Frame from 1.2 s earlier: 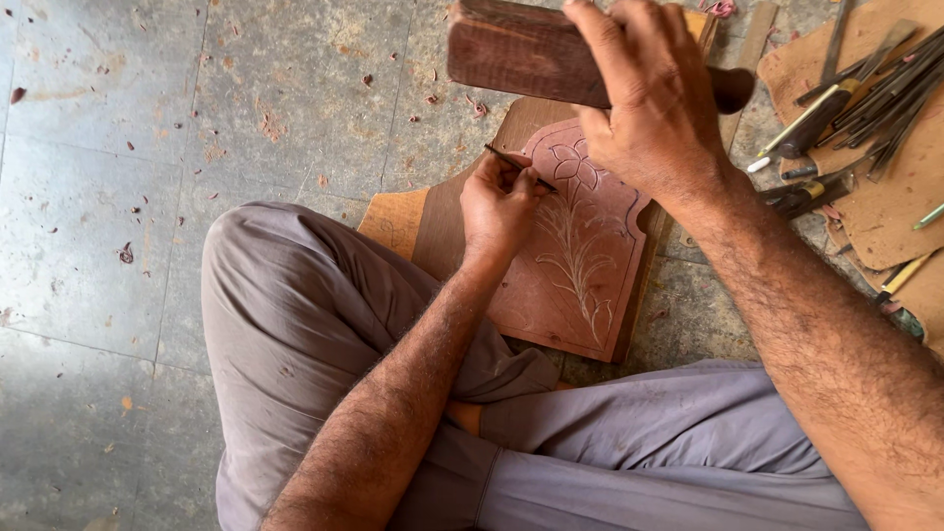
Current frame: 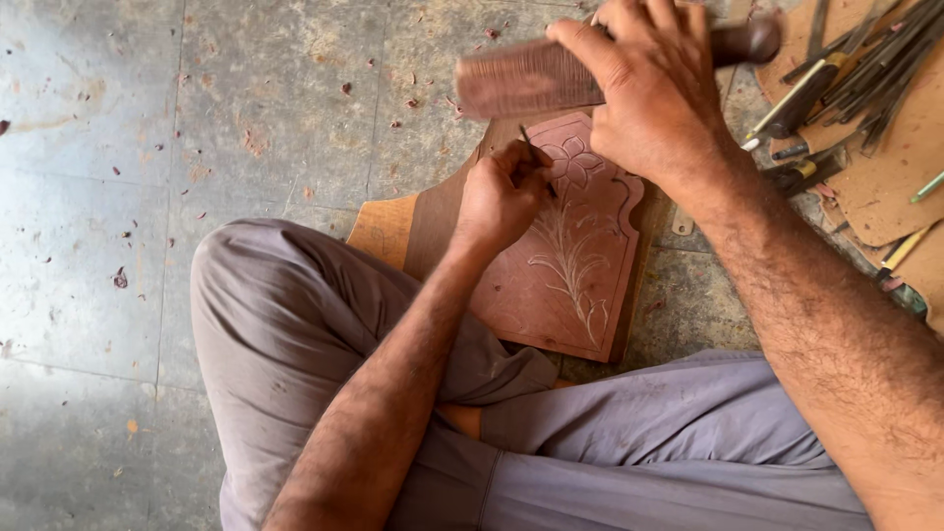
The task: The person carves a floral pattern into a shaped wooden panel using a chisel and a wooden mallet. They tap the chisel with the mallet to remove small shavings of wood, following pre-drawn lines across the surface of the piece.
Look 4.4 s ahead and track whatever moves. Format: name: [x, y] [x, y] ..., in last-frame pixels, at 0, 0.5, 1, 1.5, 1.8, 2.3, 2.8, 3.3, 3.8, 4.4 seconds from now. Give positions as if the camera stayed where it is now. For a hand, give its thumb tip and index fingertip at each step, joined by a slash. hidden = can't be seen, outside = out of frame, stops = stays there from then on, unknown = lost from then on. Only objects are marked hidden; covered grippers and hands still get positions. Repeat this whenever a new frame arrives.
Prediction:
wooden mallet: [597, 66] [599, 46] [587, 59] [625, 68] [631, 65] [615, 45] [612, 77] [625, 71] [646, 76] [684, 109]
thin metal chisel: [537, 161] [511, 165] [527, 162] [537, 164] [521, 152] [525, 170] [537, 168] [543, 168] [558, 168] [572, 183]
left hand: [541, 169]/[544, 163] [523, 172]/[520, 165] [534, 174]/[537, 167] [540, 180]/[545, 171] [536, 172]/[539, 163] [539, 179]/[539, 174] [547, 181]/[547, 178] [549, 180]/[552, 177] [562, 183]/[563, 178] [577, 196]/[576, 193]
right hand: [603, 99]/[564, 29] [615, 85]/[602, 7] [600, 95]/[563, 31] [629, 103]/[605, 35] [644, 108]/[615, 20] [613, 92]/[636, 5] [612, 114]/[597, 34] [622, 117]/[622, 26] [641, 122]/[639, 23] [704, 139]/[658, 57]

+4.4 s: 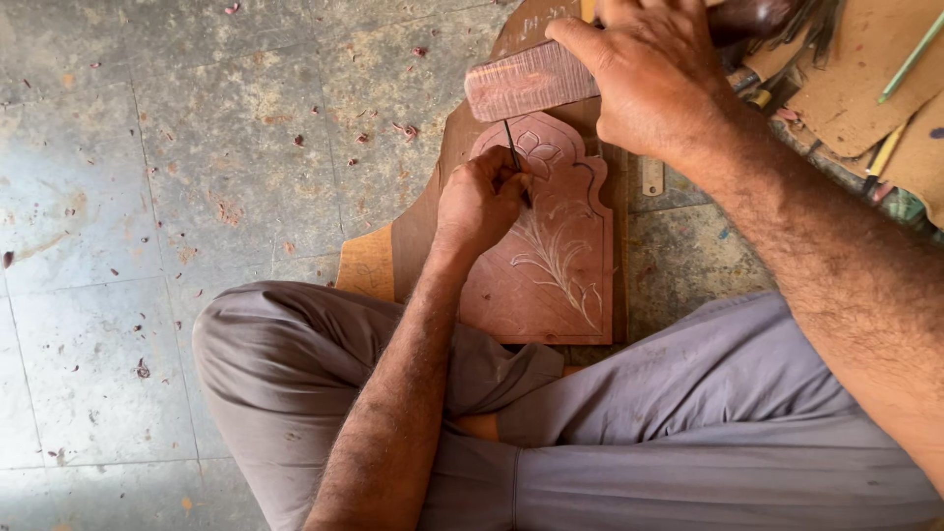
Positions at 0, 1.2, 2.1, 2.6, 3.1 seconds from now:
wooden mallet: [597, 62] [728, 109] [809, 152] [743, 164] [725, 161]
thin metal chisel: [516, 162] [507, 159] [508, 108] [624, 154] [623, 183]
left hand: [524, 174]/[524, 171] [513, 180]/[501, 170] [491, 129]/[499, 115] [604, 162]/[617, 171] [599, 194]/[608, 203]
right hand: [626, 86]/[556, 18] [723, 182]/[772, 73] [743, 212]/[791, 143] [682, 199]/[738, 168] [665, 192]/[753, 127]

